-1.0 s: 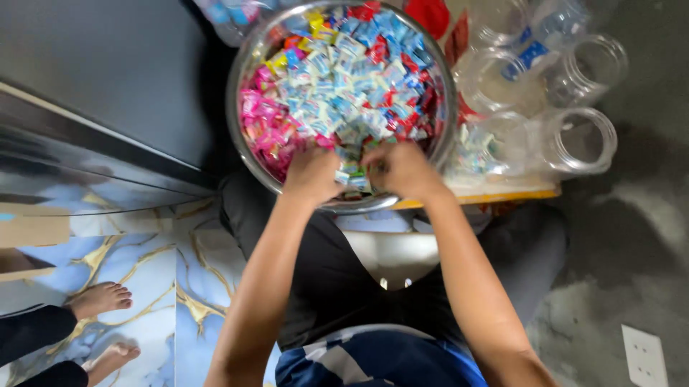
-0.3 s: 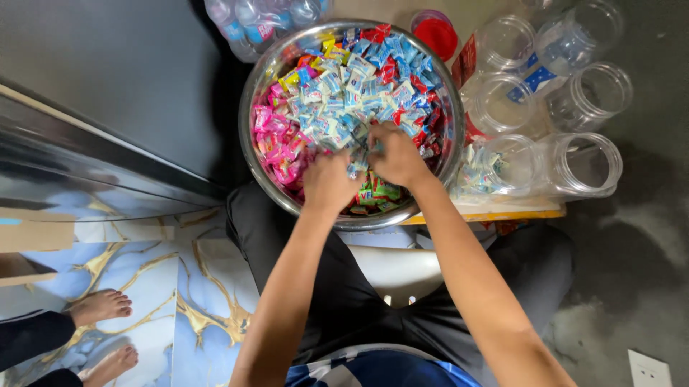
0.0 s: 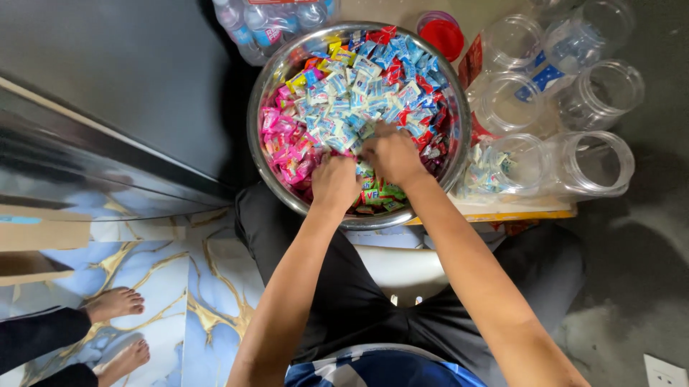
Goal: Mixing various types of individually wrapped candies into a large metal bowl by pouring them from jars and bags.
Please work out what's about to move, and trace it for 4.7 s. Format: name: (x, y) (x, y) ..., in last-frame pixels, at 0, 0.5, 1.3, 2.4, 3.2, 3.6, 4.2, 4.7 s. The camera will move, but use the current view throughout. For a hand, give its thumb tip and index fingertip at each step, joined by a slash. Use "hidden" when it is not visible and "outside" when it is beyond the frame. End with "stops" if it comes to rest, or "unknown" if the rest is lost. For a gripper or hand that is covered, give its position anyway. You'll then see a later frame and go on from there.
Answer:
handful of white and blue wrapped candies: hidden (407, 121) (368, 143) (377, 145) (501, 174) (558, 158) hidden hidden
left hand: (359, 177)/(349, 172) (362, 162)/(357, 163) (355, 145)/(350, 153) (341, 144)/(347, 148) (518, 160)/(518, 153) (570, 149)/(568, 134) (551, 138)/(556, 126) (432, 136)/(431, 124)
right hand: (367, 156)/(368, 147) (413, 104)/(411, 102) (367, 153)/(374, 149) (371, 154)/(392, 144) (512, 170)/(495, 153) (589, 156)/(576, 145) (613, 155)/(580, 136) (466, 156)/(471, 144)

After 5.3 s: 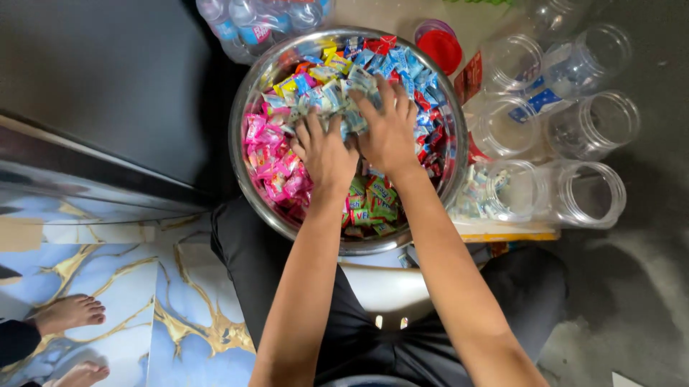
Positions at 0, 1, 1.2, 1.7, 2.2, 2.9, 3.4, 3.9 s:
handful of white and blue wrapped candies: hidden (313, 127) (320, 127) (332, 114) (333, 117) (336, 121) (367, 148) (363, 145)
left hand: (352, 142)/(337, 115) (308, 121)/(310, 109) (312, 115)/(321, 102) (332, 111)/(341, 103) (360, 128)/(346, 114) (344, 118)/(335, 119) (375, 156)/(367, 136) (374, 156)/(359, 140)
right hand: (362, 138)/(354, 94) (412, 102)/(404, 97) (409, 98)/(407, 96) (408, 100)/(413, 87) (374, 117)/(386, 113) (377, 122)/(399, 112) (397, 101)/(400, 101) (389, 104)/(403, 104)

